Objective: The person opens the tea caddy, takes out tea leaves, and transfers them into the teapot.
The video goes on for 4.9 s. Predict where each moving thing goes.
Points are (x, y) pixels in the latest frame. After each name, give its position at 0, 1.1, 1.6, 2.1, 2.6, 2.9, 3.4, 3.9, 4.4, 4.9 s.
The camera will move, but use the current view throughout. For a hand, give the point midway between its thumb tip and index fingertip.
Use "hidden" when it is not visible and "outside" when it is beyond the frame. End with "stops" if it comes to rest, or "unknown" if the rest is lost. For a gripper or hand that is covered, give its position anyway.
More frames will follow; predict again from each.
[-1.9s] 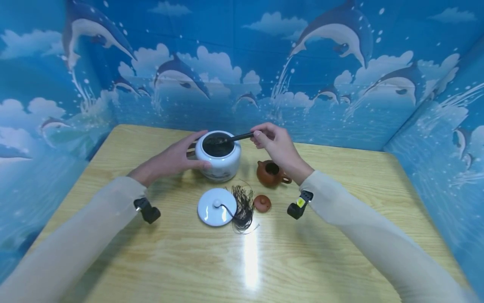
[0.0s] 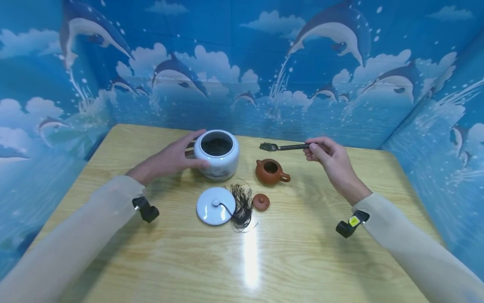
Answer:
black tea scoop: (288, 147) (294, 164) (291, 160) (288, 159) (291, 156) (297, 147) (300, 153) (323, 149) (336, 156) (339, 164)
right hand: (306, 143) (312, 159) (305, 152) (304, 152) (306, 151) (313, 143) (321, 148) (342, 150) (356, 158) (357, 166)

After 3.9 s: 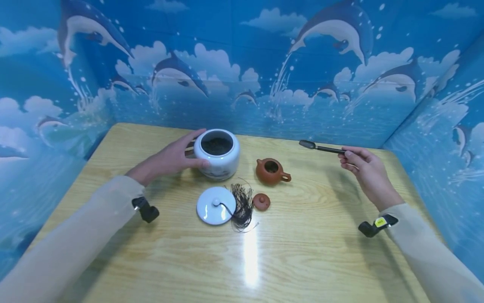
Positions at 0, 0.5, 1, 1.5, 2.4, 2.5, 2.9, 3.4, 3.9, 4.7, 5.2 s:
black tea scoop: (325, 149) (338, 156) (341, 164) (339, 165) (339, 169) stops
left hand: (207, 144) (207, 145) (206, 145) (207, 145) (207, 144) (207, 144) (207, 142) (208, 137) (218, 140) (240, 147) (254, 158)
right hand: (343, 149) (357, 158) (358, 165) (355, 170) (350, 178) (350, 177) (353, 168) (345, 160) (330, 157) (304, 159) (291, 163)

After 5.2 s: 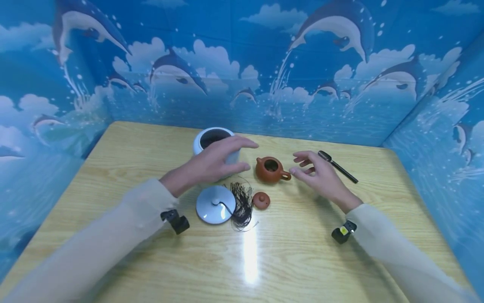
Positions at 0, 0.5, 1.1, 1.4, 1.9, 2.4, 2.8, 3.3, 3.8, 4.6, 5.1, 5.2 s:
small brown clay teapot lid: (261, 200) (261, 200) (262, 201) (262, 200) (262, 200) (265, 190) (268, 180) (271, 164) stops
left hand: (254, 156) (267, 181) (268, 198) (266, 201) (265, 202) (269, 190) (271, 180) (276, 164) stops
right hand: (291, 162) (280, 164) (275, 166) stops

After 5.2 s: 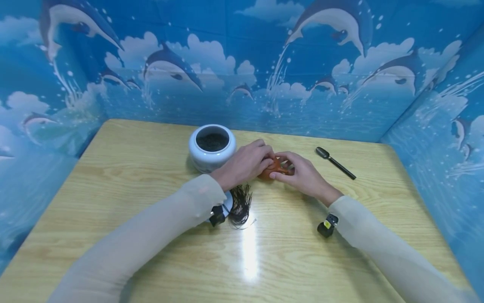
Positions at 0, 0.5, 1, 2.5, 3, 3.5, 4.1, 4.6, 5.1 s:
white tea caddy lid with dark tassel: (223, 204) (223, 204) (223, 204) (223, 204) (223, 204) (202, 206) (198, 203) (204, 179) (218, 149)
left hand: (273, 162) (274, 154) (251, 130) (201, 145) stops
right hand: (271, 165) (276, 158) (273, 147) (218, 182) (209, 196) (209, 202) (210, 198) (222, 173) (233, 144)

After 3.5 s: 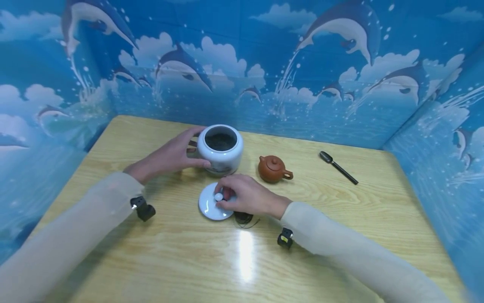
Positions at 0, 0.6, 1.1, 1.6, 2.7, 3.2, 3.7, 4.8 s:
white tea caddy lid with dark tassel: (218, 201) (215, 198) (225, 174) (237, 147) (221, 134) stops
right hand: (215, 200) (217, 196) (231, 172) (242, 144) (220, 130) (219, 132) (217, 132) (211, 131)

